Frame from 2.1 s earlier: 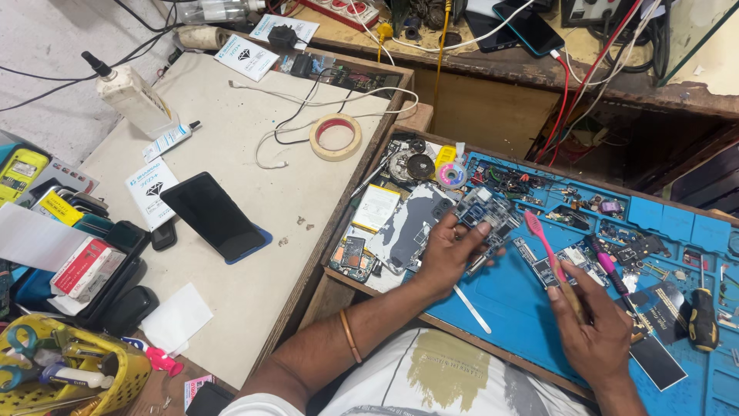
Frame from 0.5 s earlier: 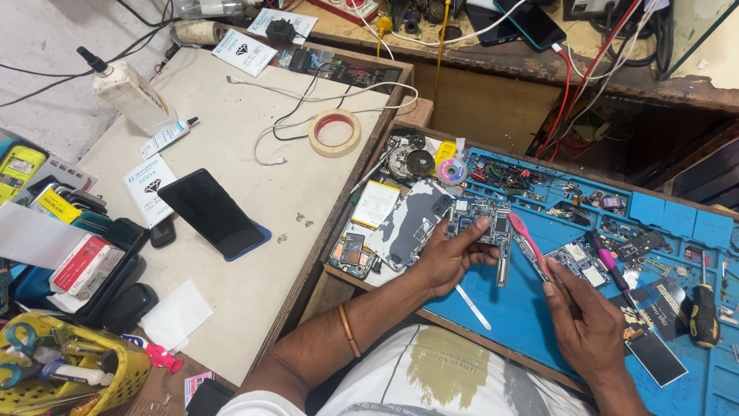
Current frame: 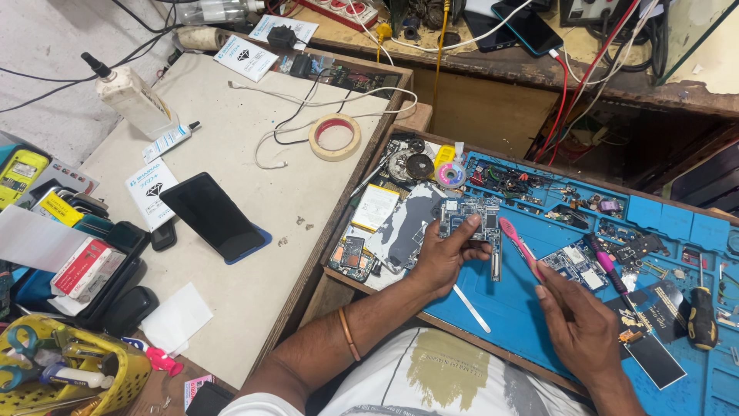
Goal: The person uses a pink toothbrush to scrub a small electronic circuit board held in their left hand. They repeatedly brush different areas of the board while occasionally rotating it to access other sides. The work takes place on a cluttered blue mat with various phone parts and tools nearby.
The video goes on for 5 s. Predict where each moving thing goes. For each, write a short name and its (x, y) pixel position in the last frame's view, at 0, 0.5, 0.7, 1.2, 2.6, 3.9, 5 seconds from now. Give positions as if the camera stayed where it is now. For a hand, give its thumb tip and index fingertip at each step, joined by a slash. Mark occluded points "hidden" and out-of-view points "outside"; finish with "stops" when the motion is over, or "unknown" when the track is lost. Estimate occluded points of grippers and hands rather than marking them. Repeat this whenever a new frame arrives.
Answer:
blue circuit board with long narrow arm: (473, 222) (475, 226) (477, 226) (485, 231) (485, 233) (516, 272) (514, 269)
pink toothbrush: (533, 263) (533, 264) (535, 263) (535, 262) (552, 261) (575, 263) (561, 258)
left hand: (474, 218)/(483, 224) (478, 220)/(486, 227) (480, 224)/(487, 228) (490, 232)/(495, 236) (492, 235)/(497, 238) (515, 285)/(525, 283) (514, 281)/(520, 280)
right hand: (539, 293)/(544, 264) (540, 293)/(545, 265) (543, 292)/(546, 264) (543, 289)/(548, 262) (557, 290)/(564, 262) (549, 292)/(557, 272) (543, 294)/(546, 275)

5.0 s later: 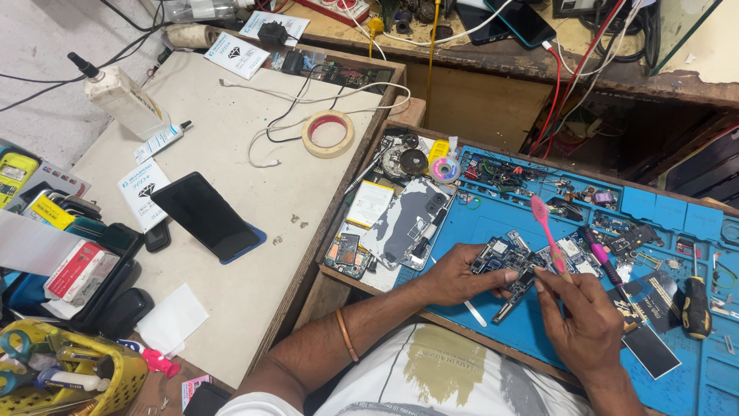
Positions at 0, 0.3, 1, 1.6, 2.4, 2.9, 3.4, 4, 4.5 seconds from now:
blue circuit board with long narrow arm: (509, 263) (489, 233) (475, 224) (492, 241) (484, 240) (492, 251) (492, 251) (486, 241) (479, 227)
pink toothbrush: (555, 252) (577, 245) (546, 267) (531, 265) (534, 269) (534, 263) (533, 263) (531, 261) (526, 271)
left hand: (510, 275)/(516, 274) (493, 238)/(495, 231) (480, 231)/(471, 198) (492, 247)/(493, 214) (481, 243)/(488, 207) (499, 264)/(511, 223) (496, 269)/(507, 223) (496, 265)/(489, 210) (487, 251)/(475, 202)
right hand: (538, 287)/(541, 268) (570, 282)/(585, 251) (559, 295)/(562, 266) (546, 294)/(548, 265) (548, 298)/(549, 268) (546, 292)/(549, 265) (544, 289)/(548, 261) (540, 289)/(545, 261) (539, 299)/(540, 269)

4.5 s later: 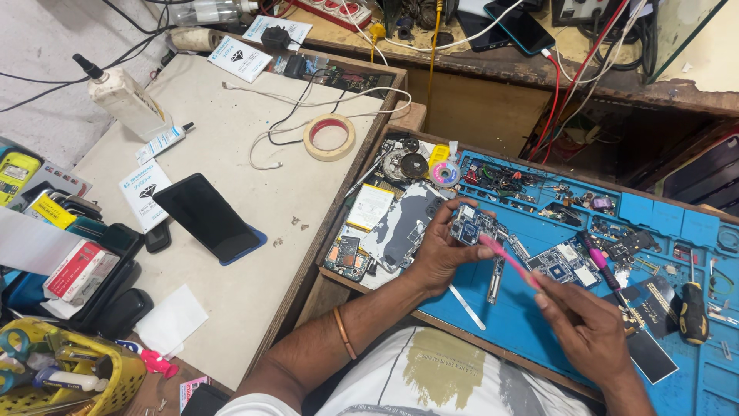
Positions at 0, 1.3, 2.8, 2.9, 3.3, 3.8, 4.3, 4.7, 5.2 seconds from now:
blue circuit board with long narrow arm: (479, 230) (483, 235) (504, 260) (501, 257) (498, 253) (500, 256) stops
pink toothbrush: (525, 274) (552, 263) (530, 265) (522, 266) (554, 255) (551, 257) (546, 260) (546, 261) (529, 262)
left hand: (487, 253)/(474, 205) (486, 237)/(484, 199) (508, 264)/(511, 246) (501, 257)/(508, 232) (498, 254)/(496, 220) (497, 248)/(503, 224) (499, 258)/(495, 220) (502, 263)/(500, 214) (499, 259)/(493, 207)
right hand: (539, 302)/(539, 272) (567, 289)/(566, 263) (541, 291)/(543, 262) (536, 295)/(537, 267) (563, 283)/(568, 258) (560, 284)/(567, 258) (558, 288)/(563, 260) (561, 288)/(563, 261) (543, 290)/(545, 265)

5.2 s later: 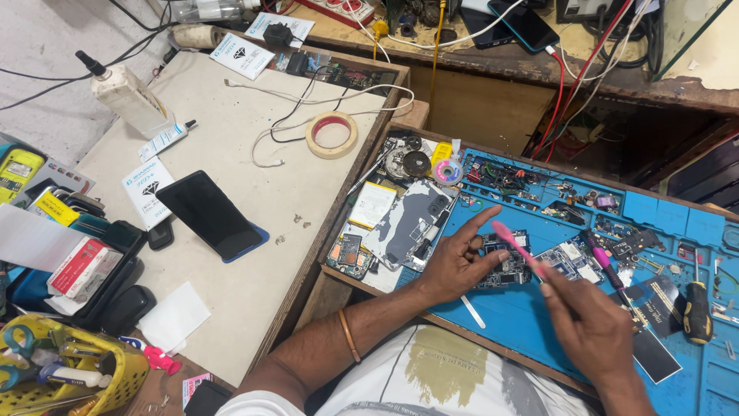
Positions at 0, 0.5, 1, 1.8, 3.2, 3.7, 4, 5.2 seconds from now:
blue circuit board with long narrow arm: (503, 259) (502, 246) (499, 240) (496, 240) (494, 238) (485, 240) (490, 242) (486, 226)
pink toothbrush: (532, 261) (571, 250) (537, 263) (537, 265) (525, 265) (532, 266) (545, 262) (557, 261)
left hand: (502, 258)/(496, 205) (497, 249)/(492, 213) (494, 246)/(492, 232) (497, 248)/(496, 230) (491, 244)/(494, 230) (495, 246)/(497, 230) (498, 248)/(499, 229) (479, 224)/(478, 210)
right hand: (546, 290)/(549, 264) (577, 278)/(587, 255) (550, 291)/(556, 267) (553, 293)/(556, 268) (539, 294)/(541, 267) (545, 294)/(548, 269) (557, 290)/(558, 265) (571, 289)/(574, 263)

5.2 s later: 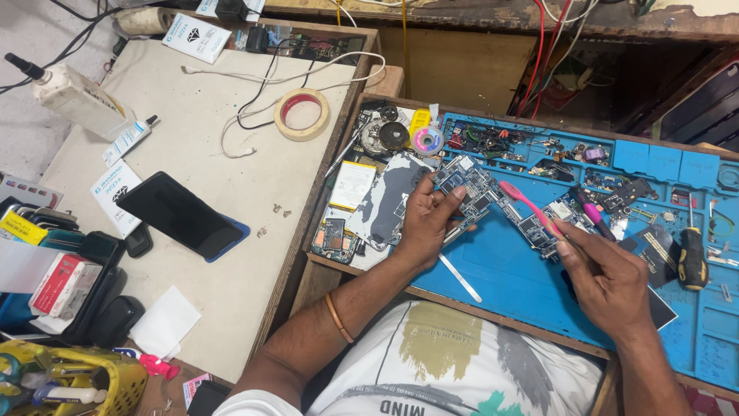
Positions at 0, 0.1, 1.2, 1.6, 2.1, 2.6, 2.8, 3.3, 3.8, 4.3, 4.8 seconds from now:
blue circuit board with long narrow arm: (469, 191) (469, 190) (482, 199) (493, 214) (504, 207) (513, 210) (514, 211) (505, 204) stops
pink toothbrush: (545, 220) (544, 221) (571, 196) (506, 208) (523, 199) (543, 198) (548, 195) (534, 200) (535, 198) (527, 202) (524, 203)
left hand: (461, 190)/(460, 175) (461, 189)/(460, 174) (473, 201)/(473, 186) (477, 215)/(482, 187) (465, 193)/(481, 195) (478, 208)/(479, 211) (479, 209)/(479, 213) (470, 203)/(471, 206) (465, 191)/(476, 203) (469, 197)/(481, 211) (466, 195)/(487, 220)
right hand: (560, 247)/(562, 220) (560, 248)/(560, 221) (569, 243)/(562, 218) (500, 263)/(506, 250) (520, 247)/(516, 254) (536, 244)/(528, 254) (540, 242)/(533, 253) (526, 247)/(521, 250) (533, 243)/(522, 252) (528, 247)/(522, 263) (526, 249)/(523, 266)

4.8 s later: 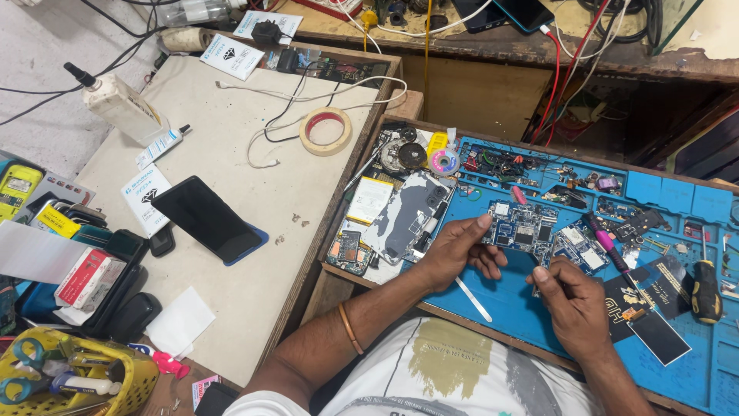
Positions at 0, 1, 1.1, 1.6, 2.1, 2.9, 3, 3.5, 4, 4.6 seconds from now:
blue circuit board with long narrow arm: (522, 228) (521, 230) (523, 230) (506, 223) (513, 227) (519, 225) (519, 225) (514, 225) stops
pink toothbrush: (537, 229) (540, 230) (542, 230) (555, 232) (571, 228) (567, 229) stops
left hand: (481, 218)/(500, 243) (501, 245)/(492, 196) (508, 262)/(494, 195) (501, 249)/(475, 199) (501, 268)/(480, 212) (478, 218)/(492, 201) stops
right hand: (539, 274)/(535, 291) (541, 271)/(532, 287) (551, 268)/(536, 285) (542, 269)/(537, 258) (548, 266)/(550, 255) (547, 268)/(549, 268) (547, 267)/(548, 267) (544, 264)/(553, 257) (540, 264)/(550, 253) (542, 269)/(553, 260)

